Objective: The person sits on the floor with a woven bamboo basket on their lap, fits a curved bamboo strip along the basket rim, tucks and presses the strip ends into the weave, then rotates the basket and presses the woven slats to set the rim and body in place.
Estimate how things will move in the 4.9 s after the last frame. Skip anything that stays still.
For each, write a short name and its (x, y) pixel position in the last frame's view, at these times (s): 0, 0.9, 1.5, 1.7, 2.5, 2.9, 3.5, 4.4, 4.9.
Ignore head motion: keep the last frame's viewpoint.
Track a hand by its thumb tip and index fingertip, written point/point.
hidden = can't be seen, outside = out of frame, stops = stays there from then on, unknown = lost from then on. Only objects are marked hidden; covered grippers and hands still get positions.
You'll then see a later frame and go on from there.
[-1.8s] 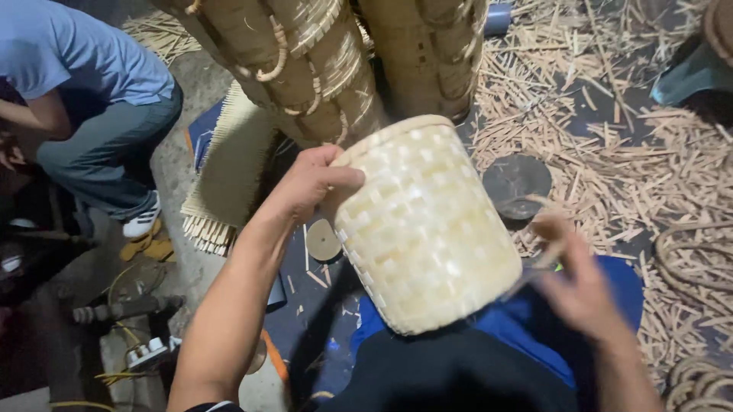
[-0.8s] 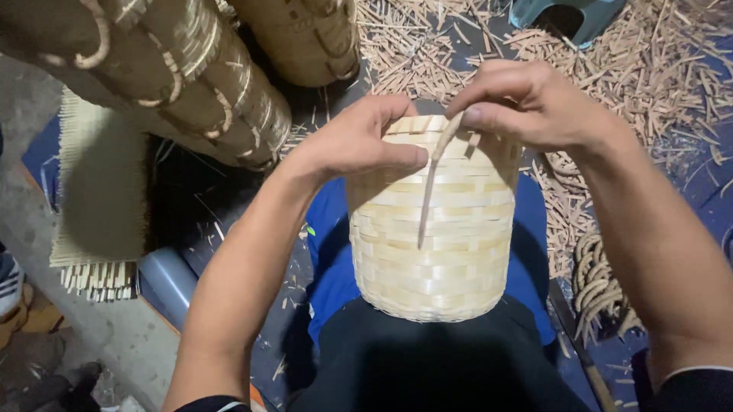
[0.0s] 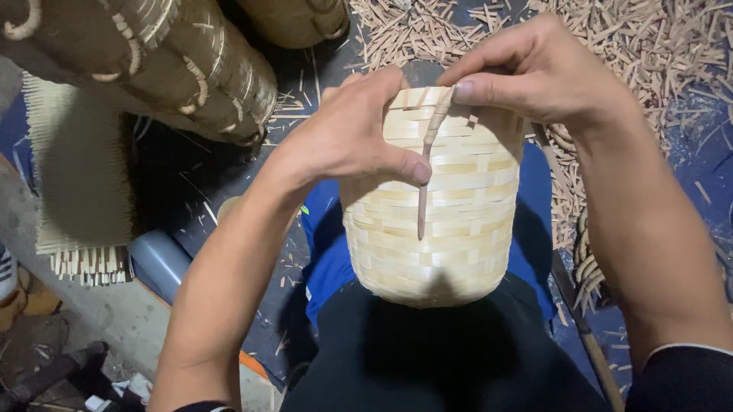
woven bamboo basket: (433, 197) (458, 177) (468, 174) (468, 174) (460, 181) (460, 179) (458, 181) (457, 175) (457, 171)
curved bamboo handle strip: (444, 101) (524, 34) (549, 53) (528, 55) (481, 97) (478, 99) (473, 103) (466, 100) (472, 70)
left hand: (424, 178)/(406, 111) (459, 214)/(450, 173) (475, 198)/(450, 165) (475, 200)/(450, 166) (462, 232)/(436, 207) (464, 234)/(434, 207) (463, 231)/(435, 211) (433, 132)/(413, 68) (427, 87)/(435, 61)
right hand: (462, 92)/(448, 81) (550, 32)/(531, 30) (571, 42)/(560, 48) (555, 39)/(545, 41) (505, 79)/(493, 79) (502, 84)/(488, 82) (495, 82)/(480, 82) (488, 94)/(475, 88) (526, 127)/(508, 109)

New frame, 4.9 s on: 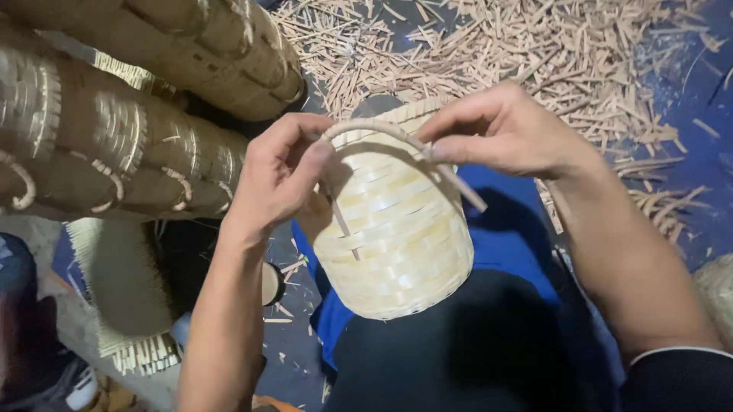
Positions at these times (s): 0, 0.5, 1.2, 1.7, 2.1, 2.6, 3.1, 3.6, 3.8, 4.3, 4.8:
woven bamboo basket: (389, 215) (396, 203) (391, 220) (390, 218) (390, 222) (399, 223) (413, 215) (420, 214) stops
curved bamboo handle strip: (369, 124) (369, 125) (360, 120) (363, 117) (342, 122) (377, 129) (399, 124) (401, 121) (390, 120) (404, 121) (423, 131)
left hand: (332, 153)/(335, 127) (341, 129)/(344, 116) (329, 108)/(363, 124) (333, 110)/(369, 122) (312, 115)/(359, 124) (351, 121)/(381, 117) (376, 108)/(391, 105) (374, 107)/(400, 115) (360, 103)/(398, 117) (385, 103)/(407, 115) (407, 113)/(409, 121)
right hand: (439, 156)/(421, 142) (409, 186)/(410, 170) (387, 137)/(399, 134) (385, 146)/(395, 118) (357, 136)/(360, 118) (392, 147)/(398, 128) (398, 141)/(418, 144) (399, 132)/(424, 137) (391, 130)/(418, 133) (404, 134)/(428, 142) (422, 143)/(446, 154)

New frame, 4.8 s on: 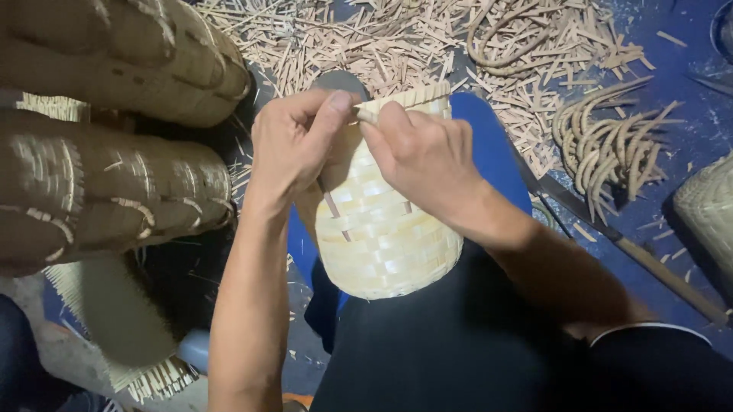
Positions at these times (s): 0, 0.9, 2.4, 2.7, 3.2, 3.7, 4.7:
woven bamboo basket: (381, 197) (429, 160) (408, 202) (408, 197) (395, 189) stops
curved bamboo handle strip: (363, 113) (314, 161) (348, 223) (344, 223) (304, 245) (327, 233) (315, 224)
left hand: (340, 97)/(349, 104) (293, 174)/(310, 182) (337, 232)/(335, 220) (333, 236)/(329, 219) (279, 260)/(288, 219) (323, 241)/(313, 227) (325, 253)/(309, 223)
right hand: (365, 126)/(392, 133) (455, 101)/(441, 51) (403, 178)/(365, 129) (405, 162)/(365, 121) (404, 128)/(379, 108) (403, 163)/(360, 123) (401, 154)/(364, 119)

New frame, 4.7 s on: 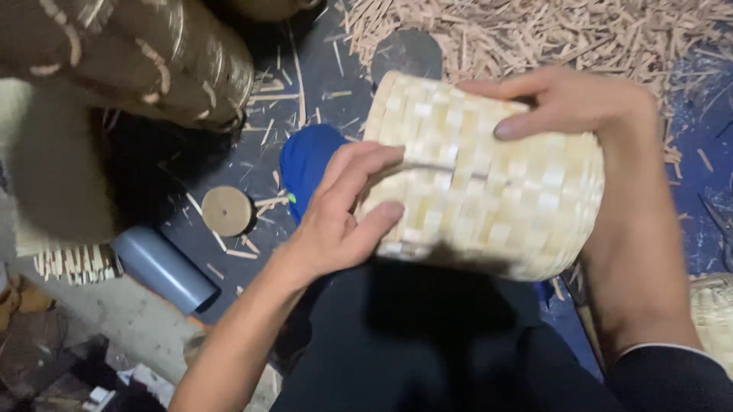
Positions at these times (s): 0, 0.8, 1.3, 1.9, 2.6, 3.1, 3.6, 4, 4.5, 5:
woven bamboo basket: (483, 176) (480, 169) (483, 173) (482, 172) (479, 176) (484, 130) (434, 132) (442, 126) (453, 133) (436, 133)
curved bamboo handle strip: (399, 169) (367, 153) (385, 153) (378, 153) (369, 181) (368, 159) (328, 56) (321, 61) (338, 78) (343, 48)
left hand: (394, 204)/(394, 166) (405, 219)/(396, 213) (402, 232)/(400, 209) (412, 228)/(407, 211) (408, 230)/(382, 180) (372, 191)/(358, 132) (344, 153)/(331, 25) (324, 155)/(310, 30) (381, 116)/(317, 54) (354, 88)/(336, 29)
right hand: (491, 142)/(462, 91) (495, 114)/(467, 85) (498, 122)/(468, 88) (495, 118)/(466, 87) (504, 131)/(470, 90) (632, 30)/(568, 41) (537, 115)/(499, 100) (568, 124)/(524, 113) (588, 144)/(535, 137) (547, 141)/(513, 121)

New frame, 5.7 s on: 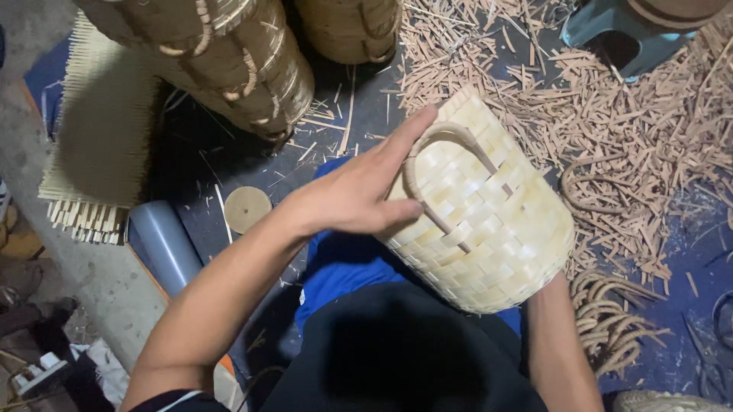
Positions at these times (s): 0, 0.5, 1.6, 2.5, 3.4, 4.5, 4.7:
woven bamboo basket: (472, 204) (483, 210) (466, 210) (504, 62) outside stops
curved bamboo handle strip: (429, 135) (412, 164) (502, 117) hidden hidden hidden hidden
woven bamboo basket with yellow patches: (676, 403) (676, 403) (676, 403) (676, 403) (676, 403) outside outside
left hand: (419, 212)/(433, 110) (412, 229)/(406, 142) (360, 184)/(363, 177) (455, 81)/(431, 32) (399, 178)/(391, 161) (378, 162)/(377, 144) (515, 202)/(550, 137)
right hand: (543, 207)/(518, 191) (547, 202)/(522, 191) (581, 242)/(538, 216) (559, 113)/(578, 82) (543, 87)/(558, 75) outside outside

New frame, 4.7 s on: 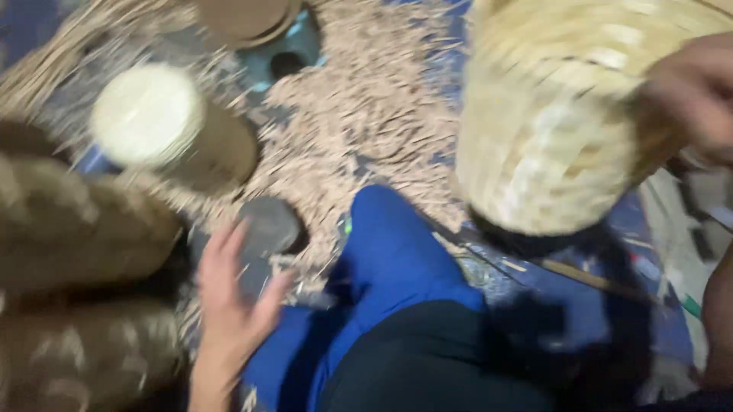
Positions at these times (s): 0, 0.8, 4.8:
woven bamboo basket with yellow patches: (561, 120) (339, 258) (251, 282)
long knife with wooden handle: (544, 263) hidden (588, 120)
left hand: (281, 264)/(236, 222) (244, 346)/(261, 290) (246, 318)/(260, 287)
right hand: (672, 78)/(669, 87) (316, 283)/(312, 196) (580, 149)/(582, 144)

